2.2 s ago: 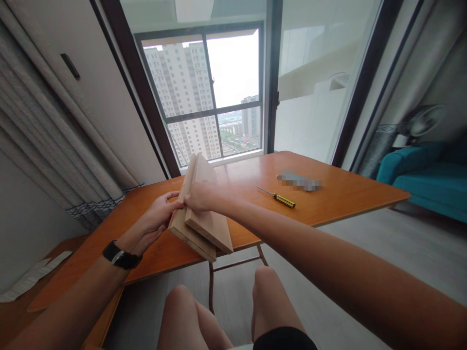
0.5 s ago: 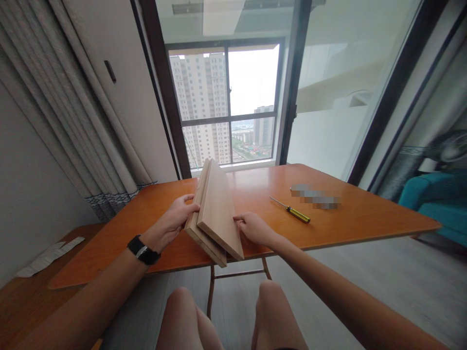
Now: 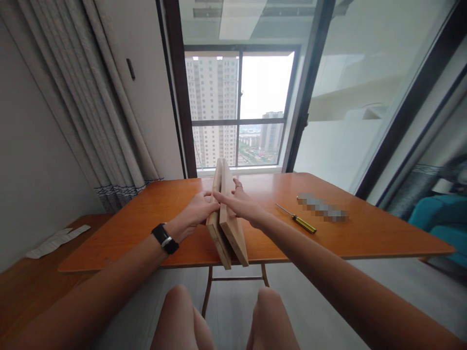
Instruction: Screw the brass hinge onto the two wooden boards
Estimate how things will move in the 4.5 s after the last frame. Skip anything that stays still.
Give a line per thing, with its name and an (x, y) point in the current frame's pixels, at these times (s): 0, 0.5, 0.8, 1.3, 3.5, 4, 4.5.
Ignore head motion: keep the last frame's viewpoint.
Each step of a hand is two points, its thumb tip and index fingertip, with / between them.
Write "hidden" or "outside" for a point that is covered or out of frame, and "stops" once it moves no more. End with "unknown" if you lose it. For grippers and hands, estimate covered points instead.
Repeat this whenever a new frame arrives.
two wooden boards joined by a brass hinge: (225, 212) (232, 214) (230, 217) (228, 220) (241, 178) (244, 205) (242, 209)
left hand: (222, 209)/(218, 196) (205, 214)/(204, 202) (189, 223)/(193, 214) (183, 233)/(188, 225) (193, 190)/(196, 189) (226, 173)/(223, 167) (227, 177)/(225, 171)
right hand: (214, 197)/(234, 181) (255, 203)/(263, 183) (277, 230)/(278, 206) (277, 237)/(271, 212) (285, 161)/(291, 163) (247, 173)/(248, 166) (238, 177)/(240, 171)

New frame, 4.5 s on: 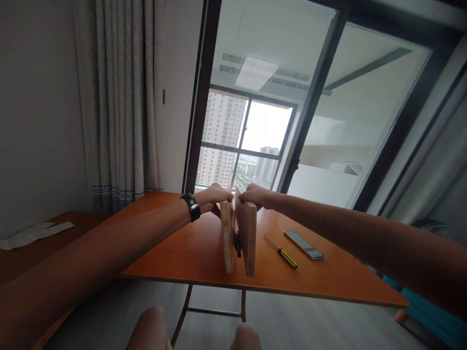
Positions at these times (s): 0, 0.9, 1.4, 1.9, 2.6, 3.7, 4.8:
two wooden boards joined by a brass hinge: (238, 231) (230, 233) (232, 232) (229, 230) (229, 234) stops
left hand: (230, 202)/(229, 196) (194, 236)/(195, 233) (214, 221)/(210, 208) (219, 217)/(211, 200) (192, 237)/(194, 227) (194, 238)/(190, 239) (217, 279)/(217, 251)
right hand: (239, 203)/(240, 199) (266, 247)/(264, 251) (245, 215)/(246, 214) (231, 211)/(234, 209) (259, 245)/(259, 244) (259, 247)/(261, 243) (298, 247)/(311, 236)

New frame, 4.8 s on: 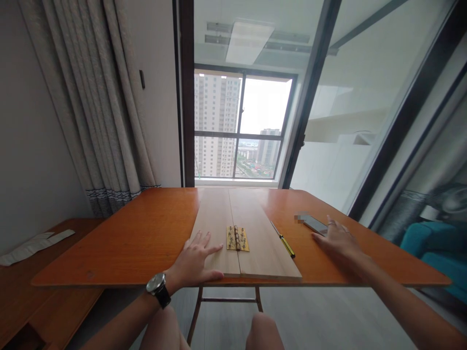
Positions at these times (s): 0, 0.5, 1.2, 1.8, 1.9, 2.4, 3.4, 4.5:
two wooden boards joined by a brass hinge: (234, 227) (239, 223) (254, 220) (258, 221) (258, 223) (257, 222) (280, 222) (287, 222)
yellow and black screwdriver: (285, 243) (285, 243) (314, 243) (321, 248) (320, 252) (318, 252) (344, 246) (364, 253)
smartphone: (314, 225) (317, 226) (323, 229) (323, 229) (323, 229) (324, 227) (369, 241) (369, 242)
left hand: (225, 280)/(223, 247) (233, 274)/(230, 243) (257, 266)/(250, 239) (255, 266)/(253, 246) (249, 255)/(249, 242) (230, 221)/(226, 214) (262, 230)/(260, 212) (199, 235)/(202, 225)
right hand: (313, 232)/(327, 218) (316, 230)/(334, 222) (299, 248)/(296, 241) (318, 249)/(312, 242) (324, 244)/(321, 237) (330, 237)/(341, 228) (339, 245)/(336, 239) (387, 250)/(383, 238)

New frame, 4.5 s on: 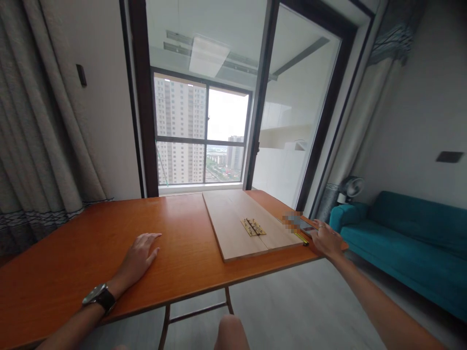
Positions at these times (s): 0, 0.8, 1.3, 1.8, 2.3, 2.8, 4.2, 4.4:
left hand: (158, 247)/(162, 236) (162, 248)/(166, 237) (161, 249)/(164, 240) (161, 248)/(164, 240) (161, 249)/(163, 240) (161, 249)/(164, 241) (159, 252)/(164, 246) (159, 252)/(164, 247)
right hand: (313, 230)/(311, 221) (268, 216)/(265, 208) (291, 215)/(285, 213) (307, 229)/(304, 221) (313, 229)/(309, 221) (276, 224)/(271, 220) (264, 227)/(265, 223) (264, 223)/(266, 218)

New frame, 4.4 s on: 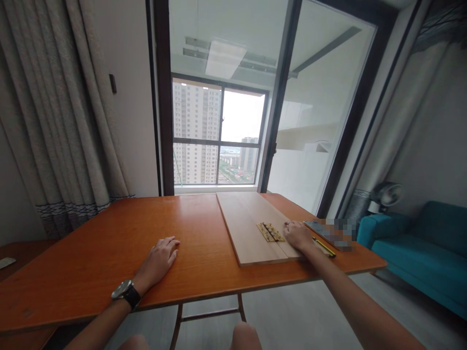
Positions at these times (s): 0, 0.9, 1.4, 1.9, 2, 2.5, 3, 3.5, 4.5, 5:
two wooden boards joined by a brass hinge: (261, 223) (256, 224) (243, 226) (216, 233) (211, 234) (202, 236) stops
yellow and black screwdriver: (319, 244) (319, 244) (319, 244) (319, 244) (319, 244) (319, 244) (311, 243) (251, 208) (214, 207) (213, 208)
left hand: (175, 251)/(179, 246) (207, 240)/(212, 236) (222, 239)/(222, 230) (189, 250)/(194, 239) (182, 253)/(186, 242) (172, 258)/(178, 246) (177, 240)/(179, 238) (197, 220)/(200, 223) (204, 219)/(208, 222) (208, 233)/(211, 237)
right hand: (282, 230)/(284, 225) (271, 223)/(272, 218) (255, 228)/(255, 222) (229, 235)/(232, 228) (223, 237)/(227, 229) (287, 237)/(286, 229) (316, 246)/(313, 240) (258, 213)/(259, 210) (226, 204)/(222, 206) (229, 205)/(222, 208)

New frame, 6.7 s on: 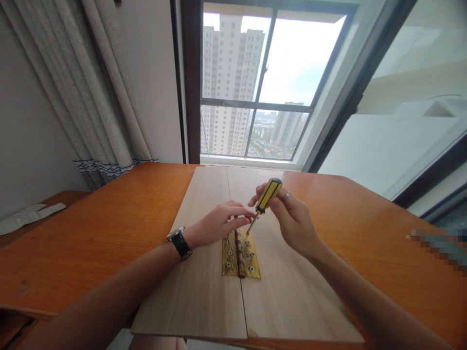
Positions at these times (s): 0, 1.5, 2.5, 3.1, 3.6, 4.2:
yellow and black screwdriver: (263, 204) (257, 202) (253, 201) stops
left hand: (250, 220)/(256, 224) (254, 228)/(251, 232) (252, 227)/(247, 233) stops
right hand: (269, 199)/(255, 194) (253, 205)/(252, 201) (248, 209)/(249, 200) (249, 209)/(250, 199) (251, 208)/(242, 202) (251, 207)/(247, 209)

